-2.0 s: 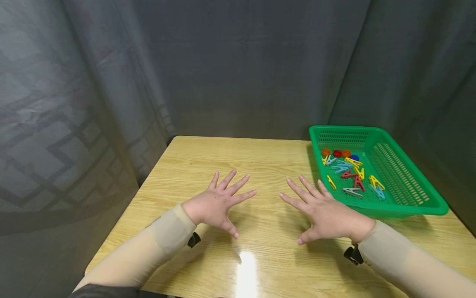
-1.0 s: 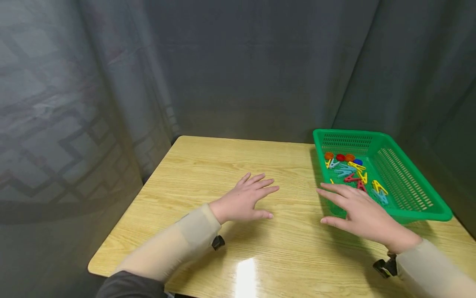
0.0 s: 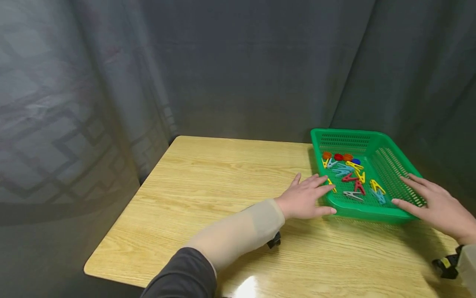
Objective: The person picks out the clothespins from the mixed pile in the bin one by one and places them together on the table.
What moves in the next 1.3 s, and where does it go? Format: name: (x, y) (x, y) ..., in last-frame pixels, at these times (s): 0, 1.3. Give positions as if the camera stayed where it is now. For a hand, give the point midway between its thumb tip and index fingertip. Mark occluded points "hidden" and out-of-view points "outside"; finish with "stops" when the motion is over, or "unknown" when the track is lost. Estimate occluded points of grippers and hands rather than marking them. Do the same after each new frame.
right hand: (405, 189) (420, 193)

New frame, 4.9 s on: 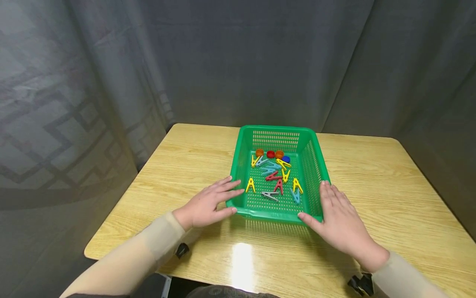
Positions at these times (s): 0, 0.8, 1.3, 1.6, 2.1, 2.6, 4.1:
left hand: (243, 202) (242, 202) (241, 202) (242, 202) (242, 203) (242, 201) (271, 169)
right hand: (316, 199) (322, 196) (321, 186) (319, 188) (319, 191) stops

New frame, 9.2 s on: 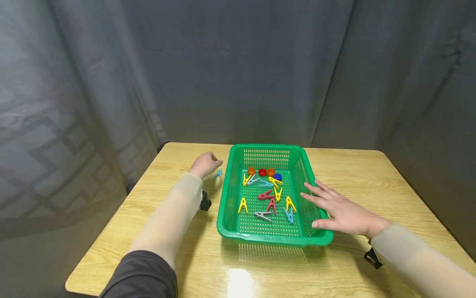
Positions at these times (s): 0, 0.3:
left hand: (221, 162) (230, 155)

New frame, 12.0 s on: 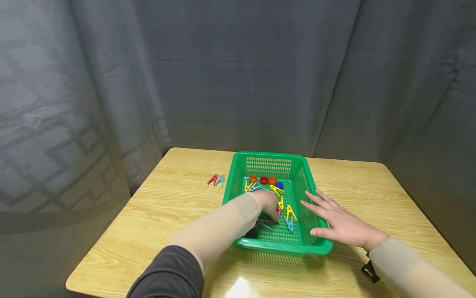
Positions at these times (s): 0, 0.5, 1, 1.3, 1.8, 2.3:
red clothespin: (279, 213) (281, 212) (281, 213) (280, 212) (281, 211) (282, 203)
left hand: (278, 219) (281, 218) (275, 217) (275, 217) (276, 214) (277, 206)

